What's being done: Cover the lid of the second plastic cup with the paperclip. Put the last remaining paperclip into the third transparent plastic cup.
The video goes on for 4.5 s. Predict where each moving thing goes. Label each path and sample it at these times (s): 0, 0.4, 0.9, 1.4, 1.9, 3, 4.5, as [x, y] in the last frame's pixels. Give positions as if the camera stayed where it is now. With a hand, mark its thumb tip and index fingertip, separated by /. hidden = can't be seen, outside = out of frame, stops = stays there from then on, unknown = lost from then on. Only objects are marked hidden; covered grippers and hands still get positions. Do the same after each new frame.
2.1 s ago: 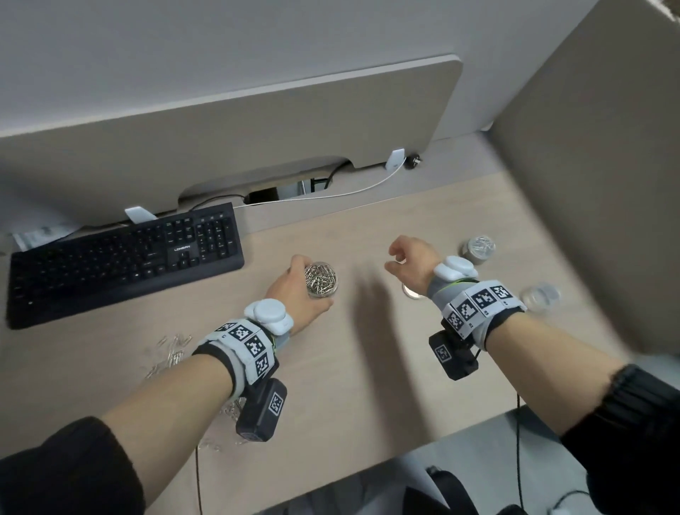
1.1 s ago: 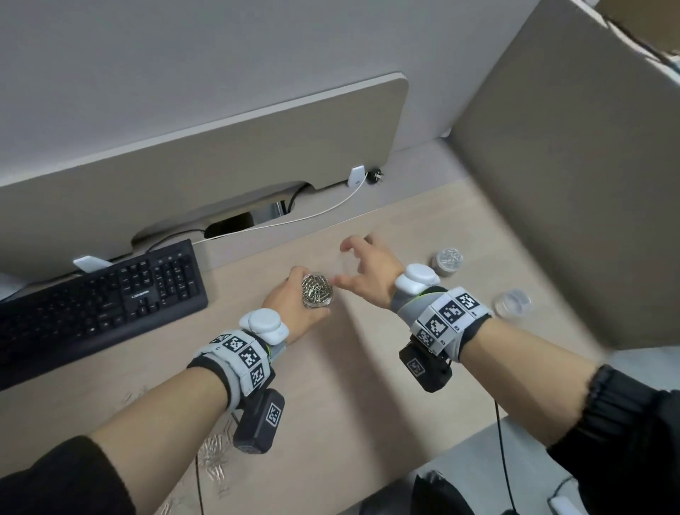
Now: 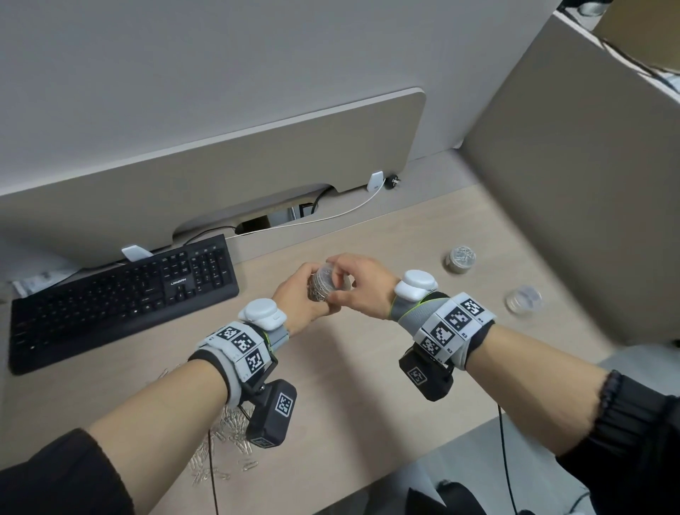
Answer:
clear plastic cup full of paperclips: [322, 285] [326, 282] [324, 281] [338, 287] [377, 288] [440, 287] [440, 287]
round clear plastic lid: [330, 277] [336, 272] [331, 275] [345, 282] [384, 281] [442, 284] [442, 284]
small clear plastic cup: [522, 301] [522, 301] [522, 301] [522, 301] [522, 301] hidden [254, 319]
round clear plastic lid: [525, 298] [525, 298] [525, 298] [525, 298] [525, 298] hidden [262, 311]
left hand: [342, 307]/[332, 277] [347, 302]/[331, 274] [339, 306]/[328, 273] [350, 312]/[343, 282] [387, 312]/[378, 274] [398, 306]/[388, 278] [268, 342]/[253, 311]
right hand: [330, 299]/[341, 288] [329, 287]/[335, 263] [330, 295]/[328, 260] [340, 299]/[342, 268] [376, 289]/[386, 277] [505, 289]/[511, 276] [266, 327]/[243, 306]

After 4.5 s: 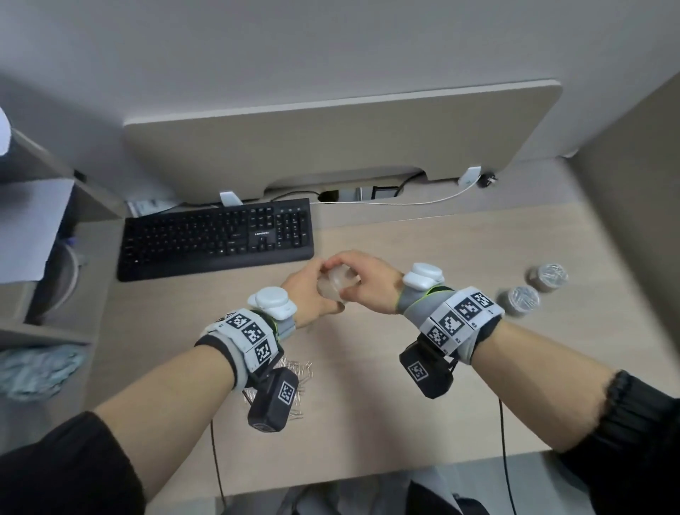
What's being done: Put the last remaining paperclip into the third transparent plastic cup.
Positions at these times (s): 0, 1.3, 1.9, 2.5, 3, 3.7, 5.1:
small clear plastic cup: [335, 284] [209, 357] [176, 392] [159, 404] [153, 411] [153, 411] [140, 402]
round clear plastic lid: [341, 278] [383, 305] stops
bunch of silver paperclips: [295, 382] [295, 382] [295, 382] [256, 356] [248, 347] [261, 349] [243, 351]
left hand: [343, 308]/[335, 276] [243, 364]/[217, 338] [223, 388]/[195, 359] [209, 394]/[183, 371] [205, 400]/[176, 377] [203, 400]/[175, 378] [193, 394]/[163, 376]
right hand: [346, 294]/[327, 268] [304, 350]/[305, 331] [287, 395]/[291, 404] [255, 404]/[258, 411] [236, 393]/[237, 396] [280, 344]/[294, 340] [253, 376]/[232, 329]

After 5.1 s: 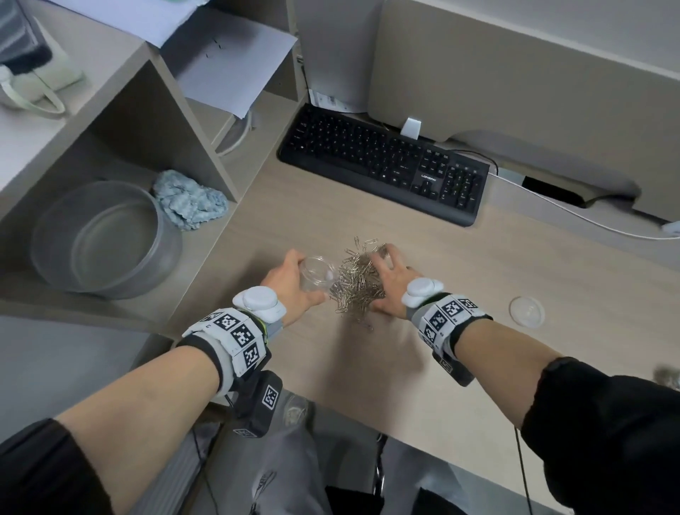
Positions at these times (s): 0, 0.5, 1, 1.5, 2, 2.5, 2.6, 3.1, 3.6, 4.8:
small clear plastic cup: [316, 273] [331, 272] [369, 282] [371, 282] [338, 273] [317, 275] [313, 276] [327, 278] [359, 274] [287, 261]
bunch of silver paperclips: [358, 279] [365, 284] [390, 288] [388, 291] [370, 284] [353, 271] [352, 272] [368, 284] [378, 290] [355, 280]
left hand: [329, 294]/[304, 261] [340, 293]/[319, 261] [373, 305]/[360, 262] [380, 302]/[368, 267] [341, 296]/[334, 265] [322, 296]/[309, 263] [319, 297]/[306, 264] [331, 299]/[321, 267] [372, 293]/[354, 261] [293, 280]/[285, 250]
right hand: [369, 307]/[368, 254] [394, 284]/[372, 267] [393, 273]/[389, 266] [387, 270]/[378, 269] [422, 300]/[434, 302] [344, 306]/[367, 270] [349, 301]/[365, 270] [387, 286]/[384, 281] [369, 262]/[362, 260] [349, 257]/[366, 234]

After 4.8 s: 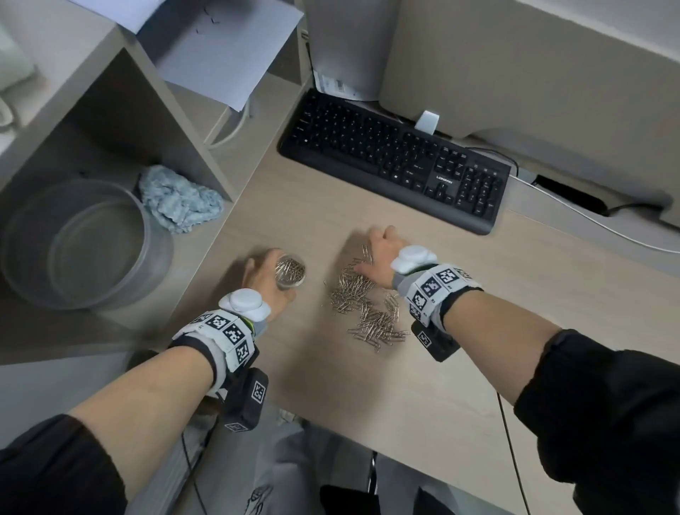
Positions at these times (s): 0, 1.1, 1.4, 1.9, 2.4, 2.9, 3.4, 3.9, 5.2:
small clear plastic cup: [288, 271] [292, 277] [297, 282] [301, 287] [301, 287] [301, 297] [311, 306] [341, 307] [336, 300]
bunch of silver paperclips: [363, 297] [365, 302] [368, 310] [371, 313] [370, 314] [364, 309] [358, 310] [389, 327] [388, 326]
left hand: [295, 293]/[286, 259] [297, 301]/[290, 263] [299, 305]/[293, 265] [302, 310]/[297, 268] [303, 312]/[297, 269] [305, 321]/[296, 279] [313, 331]/[305, 290] [348, 335]/[338, 291] [344, 325]/[330, 287]
right hand: [356, 267]/[374, 242] [351, 340]/[343, 294] [366, 297]/[373, 259] [347, 278]/[358, 238] [353, 297]/[363, 264] [368, 335]/[375, 284] [388, 317]/[369, 292] [397, 301]/[394, 296] [417, 285]/[404, 284]

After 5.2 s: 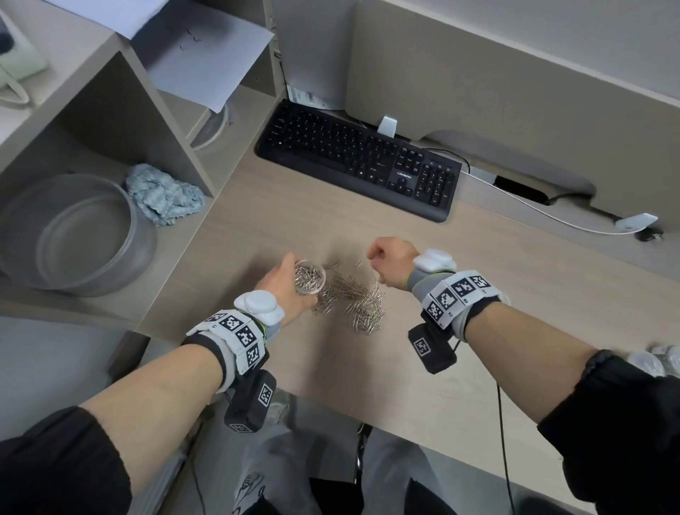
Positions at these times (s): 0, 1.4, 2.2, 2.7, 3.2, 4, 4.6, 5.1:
small clear plastic cup: [308, 277] [283, 284] [305, 285] [320, 282] [311, 280] [285, 285] [281, 289] [290, 287]
bunch of silver paperclips: [356, 299] [328, 291] [344, 301] [347, 306] [345, 307] [328, 296] [322, 295] [327, 300]
left hand: [315, 299]/[302, 266] [291, 305]/[274, 274] [311, 305]/[296, 272] [330, 302]/[316, 271] [321, 302]/[306, 269] [296, 306]/[278, 275] [291, 311]/[273, 279] [300, 307]/[283, 276]
right hand: [379, 261]/[368, 261] [328, 319]/[341, 268] [358, 278]/[355, 278] [327, 270]/[321, 269] [320, 261]/[309, 263] [340, 292]/[349, 299] [338, 323]/[317, 273] [352, 300]/[326, 285]

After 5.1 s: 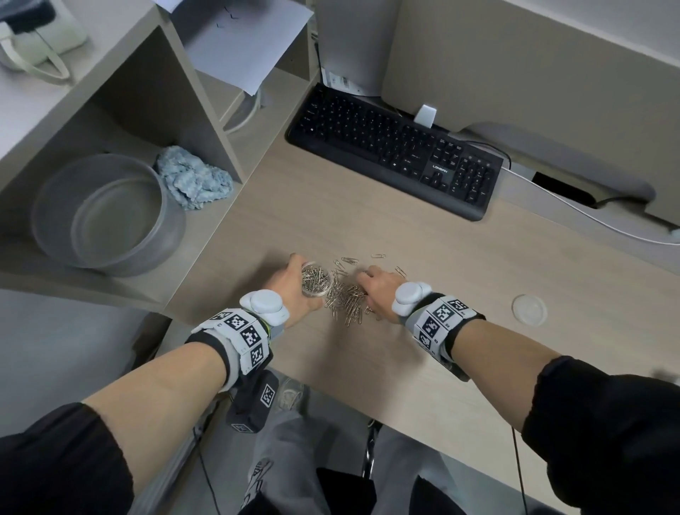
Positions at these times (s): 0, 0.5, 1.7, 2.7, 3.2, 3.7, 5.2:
small clear plastic cup: [314, 280] [343, 282] [332, 275] [287, 278] [297, 278] [310, 283] [320, 283]
bunch of silver paperclips: [351, 295] [373, 296] [367, 297] [342, 295] [339, 297] [345, 299] [348, 310]
left hand: [324, 301]/[308, 269] [350, 305]/[335, 269] [336, 297]/[326, 262] [291, 301]/[285, 265] [299, 301]/[294, 266] [312, 306]/[309, 271] [329, 304]/[315, 274]
right hand: [377, 298]/[350, 280] [369, 268]/[371, 265] [388, 248]/[379, 247] [328, 294]/[337, 262] [352, 306]/[348, 284] [362, 312]/[349, 285] [339, 276]/[319, 273]

